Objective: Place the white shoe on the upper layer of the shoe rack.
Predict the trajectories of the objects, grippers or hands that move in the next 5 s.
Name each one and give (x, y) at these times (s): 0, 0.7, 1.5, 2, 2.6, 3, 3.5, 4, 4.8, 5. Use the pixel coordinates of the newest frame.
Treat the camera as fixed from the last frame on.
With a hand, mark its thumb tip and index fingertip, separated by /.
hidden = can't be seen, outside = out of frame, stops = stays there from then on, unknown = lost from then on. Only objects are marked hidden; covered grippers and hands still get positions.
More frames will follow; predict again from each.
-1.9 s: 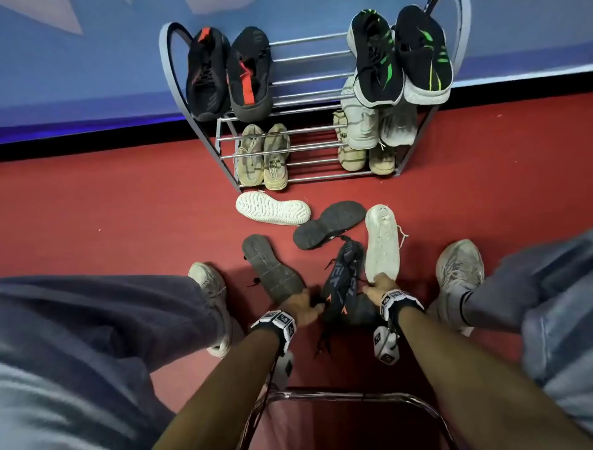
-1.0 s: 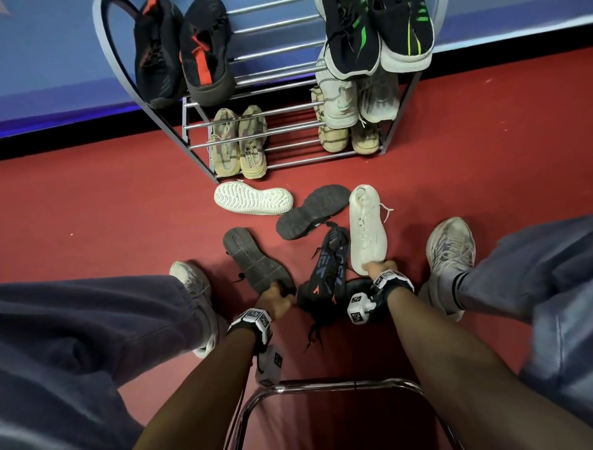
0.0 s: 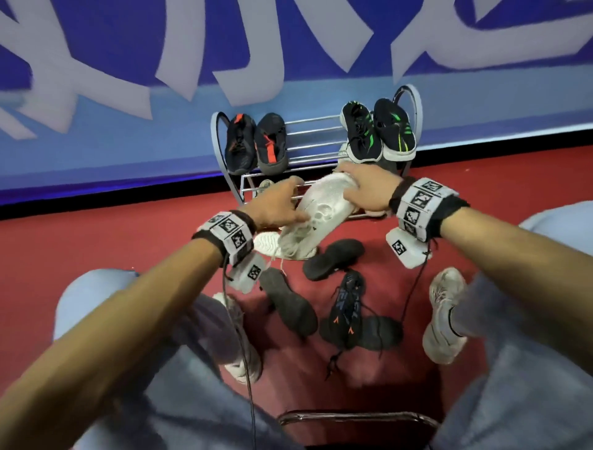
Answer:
white sneaker: (317, 213) (317, 193) (282, 206) (261, 253) (267, 280) (268, 283) (265, 282) (275, 292) (276, 299) (284, 296)
white sneaker: (267, 243) (267, 243) (267, 243) (267, 243) (267, 243) (281, 238) (269, 249) (294, 271) (298, 281) (308, 285)
left hand: (308, 217)/(302, 185) (314, 177)/(309, 177) (278, 222)/(277, 230) (254, 266)/(256, 281) (267, 302)/(270, 312) (271, 304)/(274, 312) (272, 305)/(273, 310) (278, 310)/(275, 315) (279, 329)/(278, 331) (279, 317)/(278, 326)
right hand: (344, 191)/(337, 177) (324, 202)/(328, 192) (318, 209)/(320, 215) (314, 250)/(317, 253) (314, 255)/(323, 249) (303, 247)/(313, 245) (279, 275)/(288, 269) (315, 306)/(307, 279) (298, 313)/(315, 293) (310, 303)/(323, 296)

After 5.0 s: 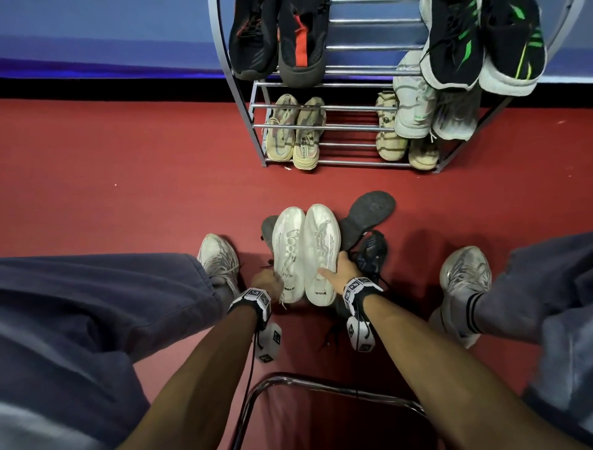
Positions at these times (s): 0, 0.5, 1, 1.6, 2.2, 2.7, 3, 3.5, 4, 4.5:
white sneaker: (289, 253) (289, 254) (290, 253) (290, 253) (287, 251) (287, 249) (288, 249) (295, 240) (396, 245) (448, 269)
white sneaker: (322, 252) (321, 256) (324, 254) (323, 253) (320, 246) (320, 245) (320, 244) (330, 241) (448, 250) (494, 277)
left hand: (280, 278)/(278, 286) (277, 284)/(277, 285) (280, 282)/(281, 281) (282, 286)/(281, 285) (296, 278)/(277, 281) (304, 288)/(283, 274) (303, 288)/(290, 274) (294, 266)/(280, 264) (365, 266)/(362, 261) (396, 300)/(389, 265)
right hand: (320, 269)/(336, 262) (323, 264)/(331, 264) (331, 263)/(336, 265) (320, 273)/(339, 260) (300, 267)/(312, 278) (298, 274)/(311, 276) (302, 268)/(312, 270) (311, 259)/(324, 266) (406, 262)/(420, 274) (455, 285)/(460, 297)

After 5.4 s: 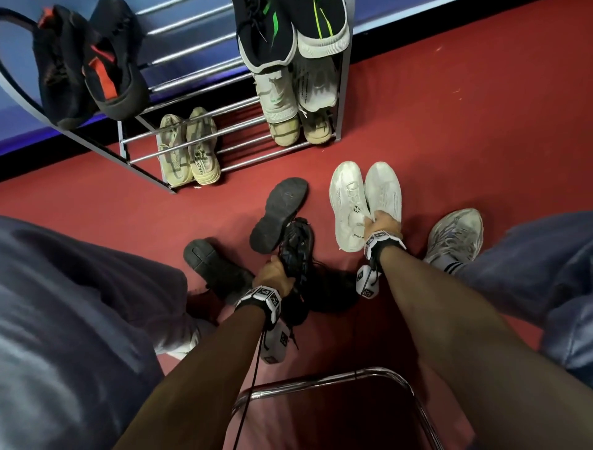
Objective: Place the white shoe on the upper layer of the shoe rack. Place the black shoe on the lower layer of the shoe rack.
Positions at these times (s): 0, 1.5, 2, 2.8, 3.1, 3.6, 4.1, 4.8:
white sneaker: (384, 198) (362, 229) stops
black shoe with orange marks and blue lettering: (296, 260) (252, 262) (266, 166) (292, 206) (284, 209) (300, 208) (306, 217) (285, 245)
black shoe with orange marks and blue lettering: (217, 270) (217, 270) (217, 270) (217, 270) (217, 270) (217, 270) (229, 266) (236, 264)
black sneaker with white stripes: (329, 289) (329, 289) (329, 289) (319, 295) (316, 303) (270, 267) (266, 294) (266, 294)
left hand: (293, 278)/(275, 261) (195, 221)/(202, 221) (248, 175)/(254, 147) (290, 317)/(281, 285) (290, 319)/(288, 295) (257, 314)/(251, 291) (264, 305)/(253, 290) (246, 287)/(246, 303)
right hand: (367, 219)/(372, 225) (283, 284)/(294, 273) (231, 137)/(263, 131) (292, 188)/(288, 181) (285, 192)/(277, 182) (300, 190)/(299, 183) (305, 200)/(301, 191) (285, 213)/(290, 226)

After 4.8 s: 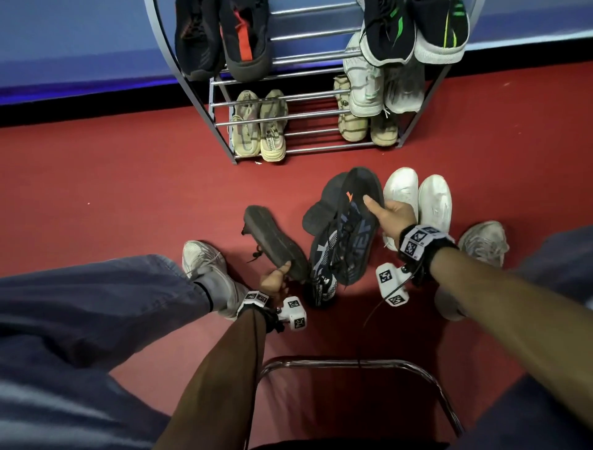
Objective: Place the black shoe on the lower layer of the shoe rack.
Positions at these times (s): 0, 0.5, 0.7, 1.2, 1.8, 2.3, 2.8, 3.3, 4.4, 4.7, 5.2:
black shoe with orange marks and blue lettering: (357, 225) (354, 238) (351, 236) (349, 239) (350, 241) (353, 231) (355, 262) (347, 259) (354, 248) stops
black shoe with orange marks and blue lettering: (275, 243) (291, 233) (292, 238) (295, 237) (298, 227) (290, 238) (341, 266) (321, 270) (325, 244) stops
left hand: (295, 262)/(291, 277) (303, 261)/(298, 260) (301, 267)/(284, 263) (298, 263)/(293, 272) (299, 259)/(291, 252) (260, 195)/(260, 215) (339, 243)/(320, 237) (320, 287)/(317, 287) (318, 272)/(309, 271) (320, 286)/(313, 276) (320, 289)/(302, 273)
right hand: (366, 196)/(368, 209) (365, 213)/(368, 226) (352, 230)/(358, 227) (345, 250)/(355, 238) (343, 268)/(351, 260) (349, 257)/(359, 246) (367, 284)/(367, 266) (362, 286)/(363, 269) (354, 277)/(354, 265) (359, 269)/(359, 267) (354, 271)/(359, 265)

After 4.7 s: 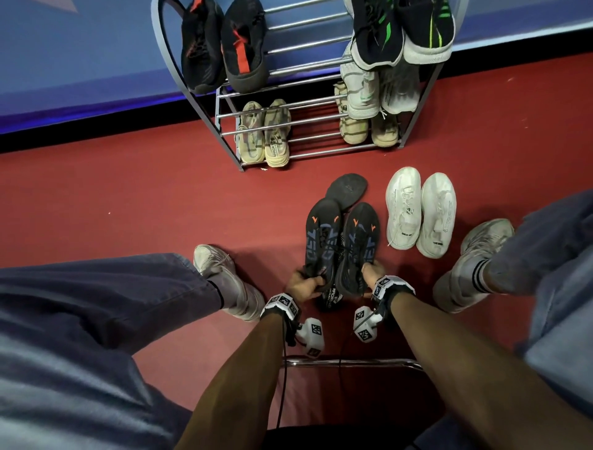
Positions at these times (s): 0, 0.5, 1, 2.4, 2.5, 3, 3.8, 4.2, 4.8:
black shoe with orange marks and blue lettering: (358, 249) (355, 247) (357, 246) (360, 239) (360, 240) (359, 241) (359, 240) (360, 237) (424, 198)
black shoe with orange marks and blue lettering: (322, 243) (321, 242) (324, 242) (329, 243) (329, 244) (327, 245) (328, 245) (324, 238) (384, 215)
black sneaker with white stripes: (332, 295) (332, 295) (332, 295) (332, 295) (332, 295) (332, 295) (332, 295) (332, 295) (361, 245)
left hand: (323, 284)/(317, 275) (324, 288)/(306, 272) (338, 275)/(305, 261) (338, 301)/(307, 262) (336, 302)/(308, 261) (342, 294)/(315, 266) (340, 290)/(316, 265) (325, 258)/(310, 263) (352, 248)/(340, 243)
right hand: (363, 268)/(364, 266) (358, 270)/(363, 264) (353, 267)/(358, 270) (335, 266)/(347, 269) (336, 266)/(349, 270) (338, 267)/(360, 266) (330, 270)/(343, 270) (339, 258)/(339, 258) (409, 228)/(415, 215)

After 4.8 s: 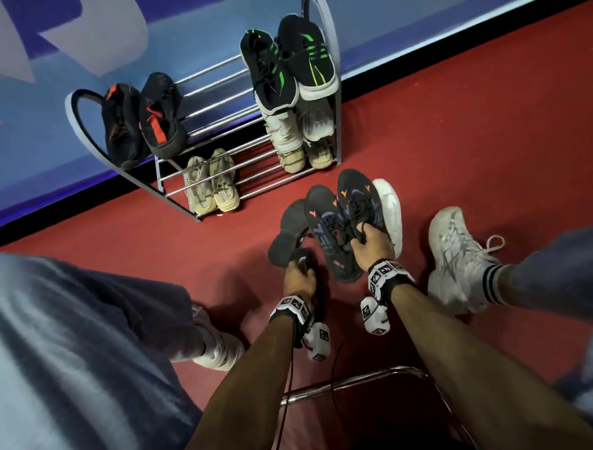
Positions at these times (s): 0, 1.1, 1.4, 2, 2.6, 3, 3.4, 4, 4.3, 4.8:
black shoe with orange marks and blue lettering: (360, 209) (359, 227) (354, 237) (334, 248) (314, 223) (323, 222) (323, 227) stops
black shoe with orange marks and blue lettering: (331, 233) (328, 245) (320, 251) (303, 265) (287, 244) (293, 235) stops
black sneaker with white stripes: (309, 269) (245, 298) (245, 298) (245, 298) (245, 298) (245, 298) (245, 298) (245, 298) (255, 296) (250, 306)
black sneaker with white stripes: (289, 232) (287, 223) (287, 220) (261, 240) (212, 293) (213, 293) (213, 297) (211, 307) (222, 306) (259, 265)
left hand: (311, 271)/(301, 269) (298, 258)/(290, 259) (305, 257)/(291, 252) (289, 267)/(263, 267) (252, 312)/(231, 309) (253, 306)/(237, 307) (246, 311)/(241, 317) (240, 321)/(237, 325) (257, 315)/(257, 317) (269, 322)/(265, 322)
right hand: (354, 240)/(357, 226) (345, 253)/(349, 242) (336, 262)/(339, 249) (317, 275)/(319, 266) (304, 246)/(304, 240) (307, 252)/(318, 245) (255, 327)/(272, 315) (250, 327)/(263, 323) (265, 312)/(274, 310) (280, 286)/(286, 281)

